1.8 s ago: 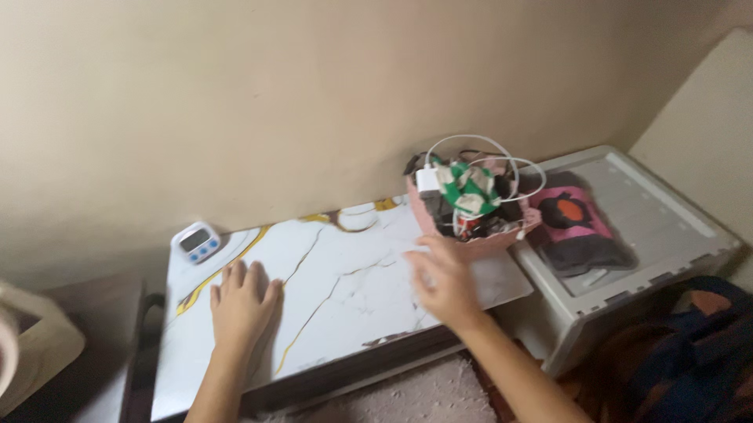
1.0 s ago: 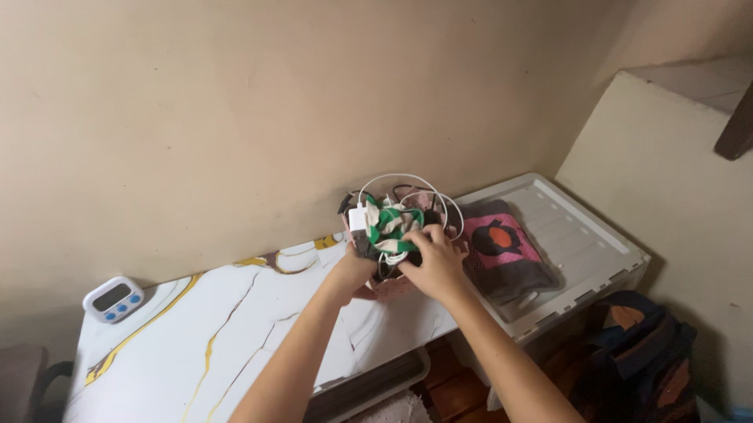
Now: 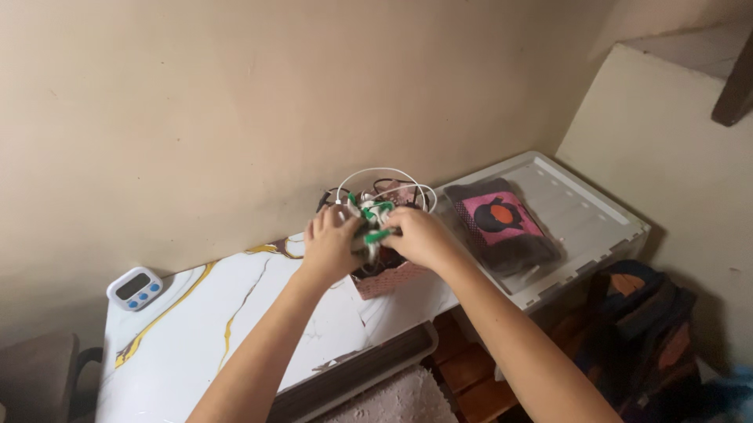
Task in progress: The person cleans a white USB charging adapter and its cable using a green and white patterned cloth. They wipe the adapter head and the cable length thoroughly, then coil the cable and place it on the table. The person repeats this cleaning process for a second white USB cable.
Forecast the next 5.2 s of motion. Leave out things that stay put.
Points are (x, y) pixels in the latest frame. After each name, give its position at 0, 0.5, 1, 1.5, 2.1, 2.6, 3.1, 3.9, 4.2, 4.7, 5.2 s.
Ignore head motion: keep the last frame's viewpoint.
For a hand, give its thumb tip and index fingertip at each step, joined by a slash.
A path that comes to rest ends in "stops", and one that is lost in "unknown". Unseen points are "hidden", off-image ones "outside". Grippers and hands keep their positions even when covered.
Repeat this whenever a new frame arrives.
green and white cloth: (372, 226) (332, 211) (307, 233) (348, 269) (422, 229) (387, 250) (377, 247) (261, 346) (260, 339) (225, 341) (266, 339)
white USB charger with cable: (339, 210) (339, 210) (339, 210) (339, 210) (347, 188) (138, 130) outside (233, 347) (255, 355) (223, 355) (239, 349)
left hand: (363, 257)/(362, 218) (320, 219)/(328, 201) (297, 239)/(293, 238) (287, 257)/(286, 251) (367, 207)/(342, 187) (180, 140)/(155, 126) (5, 279)/outside (281, 349)/(290, 331) (313, 366)/(306, 342) (276, 345)/(284, 340) (279, 343)/(296, 337)
right hand: (383, 241)/(382, 229) (359, 204)/(355, 198) (376, 207)/(370, 208) (390, 244)/(384, 250) (484, 218)/(459, 219) (417, 255)/(404, 248) (386, 277)/(381, 273) (319, 344)/(300, 331) (308, 341)/(304, 338) (288, 324)/(288, 325) (319, 334)/(308, 326)

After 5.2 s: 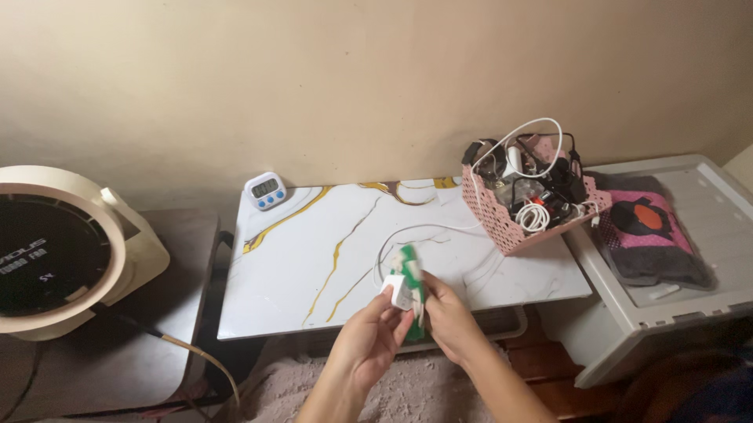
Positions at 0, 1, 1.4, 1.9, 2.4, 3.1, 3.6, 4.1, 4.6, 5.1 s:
green and white cloth: (412, 288) (418, 306) (409, 307) (408, 303) (416, 305) (413, 319) (413, 291) (404, 296) (406, 290) (416, 300)
white USB charger with cable: (398, 291) (395, 277) (396, 279) (391, 274) (389, 278) (390, 283) (396, 297) stops
left hand: (385, 288)/(399, 287) (395, 279)/(394, 266) (401, 287)/(387, 269) (394, 280)/(386, 261) (388, 280)/(382, 267) (388, 283)/(391, 278) (407, 304)/(398, 285) (402, 312)/(395, 297) (408, 315)/(399, 311) (395, 298)/(384, 280)

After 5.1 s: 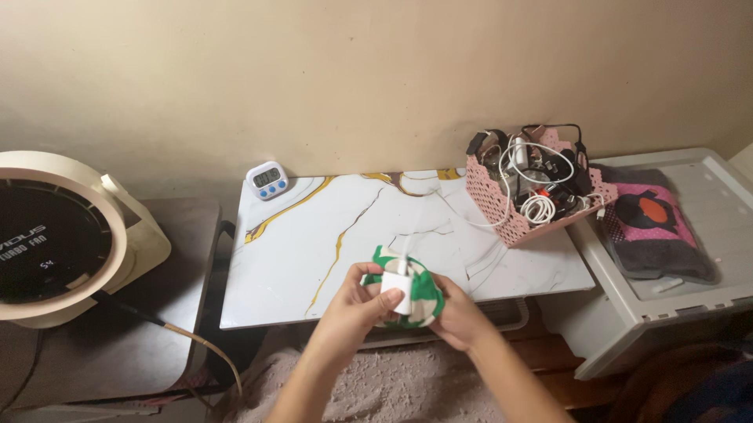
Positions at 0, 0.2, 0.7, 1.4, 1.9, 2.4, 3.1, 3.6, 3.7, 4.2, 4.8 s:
green and white cloth: (416, 291) (414, 292) (406, 280) (413, 271) (398, 274) (408, 277) (398, 286) (392, 270) (387, 273) (402, 253) (394, 270)
white USB charger with cable: (395, 291) (395, 293) (390, 285) (402, 294) (388, 286) (393, 283) (382, 282) (395, 303) (394, 307) (378, 316) (386, 307)
left hand: (397, 289)/(385, 271) (394, 290)/(377, 274) (392, 284)/(376, 269) (394, 286)/(385, 274) (382, 275)/(403, 277) (375, 274)/(398, 272) (384, 283)/(389, 274) (378, 283)/(393, 278) (382, 280)/(396, 280) (384, 286)/(388, 293) (389, 278)/(392, 288)
right hand: (417, 288)/(407, 274) (414, 290)/(404, 272) (410, 280)/(397, 272) (413, 272)/(403, 266) (399, 278)/(387, 268) (404, 280)/(399, 268) (399, 290)/(393, 271) (404, 268)/(391, 272) (392, 272)/(380, 277) (419, 236)/(407, 231) (402, 269)/(391, 259)

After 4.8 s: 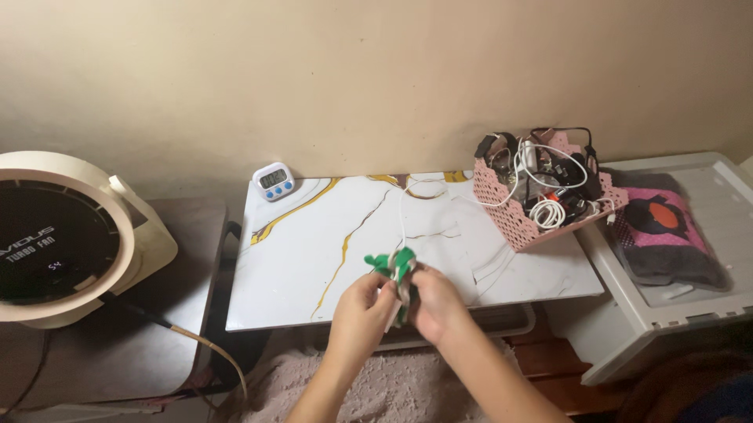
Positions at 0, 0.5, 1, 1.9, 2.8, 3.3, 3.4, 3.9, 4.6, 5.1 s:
green and white cloth: (398, 274) (402, 263) (395, 270) (406, 253) (401, 262) (447, 230) (421, 249) (417, 241) (406, 245) (390, 267)
white USB charger with cable: (389, 313) (379, 323) (377, 317) (367, 266) (398, 317) (377, 292) (384, 255) (378, 262) (380, 255) (387, 282)
left hand: (393, 283)/(396, 292) (387, 292)/(390, 303) (391, 284)/(390, 288) (372, 261)/(357, 255) (386, 260)/(390, 252) (376, 261)/(379, 260) (381, 258)/(382, 256) (373, 267)/(376, 268) (373, 260)/(375, 259) (373, 255)/(375, 253)
right hand: (406, 273)/(394, 263) (419, 251)/(406, 248) (406, 254)/(396, 253) (412, 241)/(405, 235) (404, 252)/(396, 246) (454, 217)/(441, 214) (433, 233)/(420, 229) (437, 223)/(421, 215) (419, 224)/(404, 221) (400, 245)/(390, 240)

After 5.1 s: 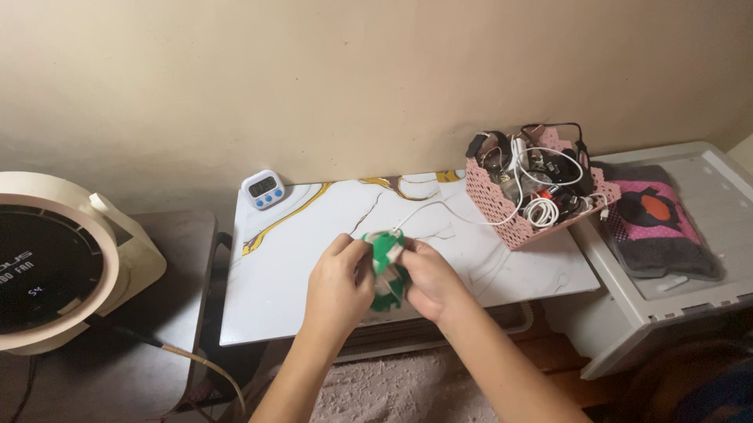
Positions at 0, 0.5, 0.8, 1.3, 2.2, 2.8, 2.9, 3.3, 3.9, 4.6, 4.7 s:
green and white cloth: (386, 269) (429, 229) (395, 260) (428, 233) (388, 257) (380, 292) (378, 290) (399, 253) (408, 240) (400, 259) (405, 273)
white USB charger with cable: (384, 286) (350, 293) (369, 299) (357, 314) (362, 315) (363, 314) (368, 315) (363, 311) (356, 302) (365, 295) (362, 294)
left hand: (368, 260)/(370, 257) (351, 264)/(342, 243) (376, 252)/(373, 244) (335, 249)/(344, 244) (356, 257)/(364, 253) (356, 262)/(361, 258) (356, 268)/(362, 259) (353, 264)/(358, 264) (341, 265)/(336, 245) (384, 236)/(381, 232) (381, 225)/(376, 226)
right hand: (395, 246)/(384, 242) (435, 212)/(429, 207) (394, 244)/(389, 240) (445, 211)/(432, 207) (398, 238)/(385, 236) (378, 265)/(374, 273) (381, 263)/(372, 266) (407, 232)/(396, 231) (412, 219)/(402, 217) (409, 232)/(396, 235) (412, 246)/(395, 253)

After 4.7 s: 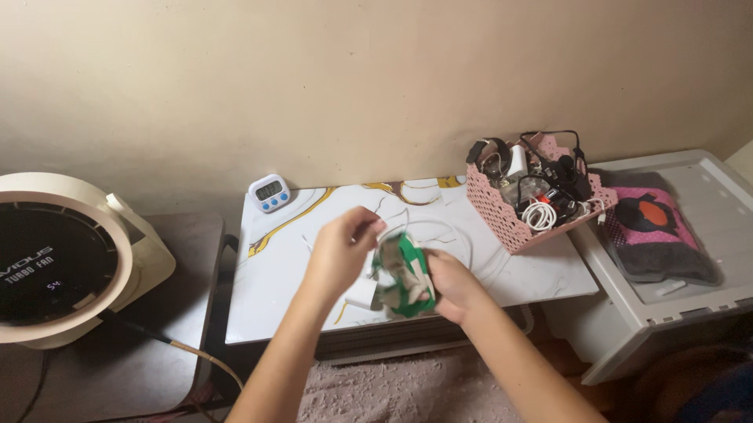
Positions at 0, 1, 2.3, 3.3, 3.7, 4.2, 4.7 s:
green and white cloth: (405, 274) (413, 247) (394, 255) (424, 237) (407, 251) (400, 272) (406, 265)
white USB charger with cable: (362, 294) (377, 294) (366, 293) (361, 290) (390, 277) (375, 311) (388, 303)
left hand: (381, 226)/(377, 227) (373, 277)/(377, 275) (358, 289)/(358, 289) (324, 290)/(320, 269) (400, 268)/(393, 261) (385, 247)/(385, 246) (387, 256)/(390, 256)
right hand: (412, 247)/(396, 254) (427, 229)/(410, 224) (402, 235)/(389, 235) (440, 229)/(423, 224) (412, 248)/(404, 245) (400, 259)/(394, 254) (406, 250)/(399, 243)

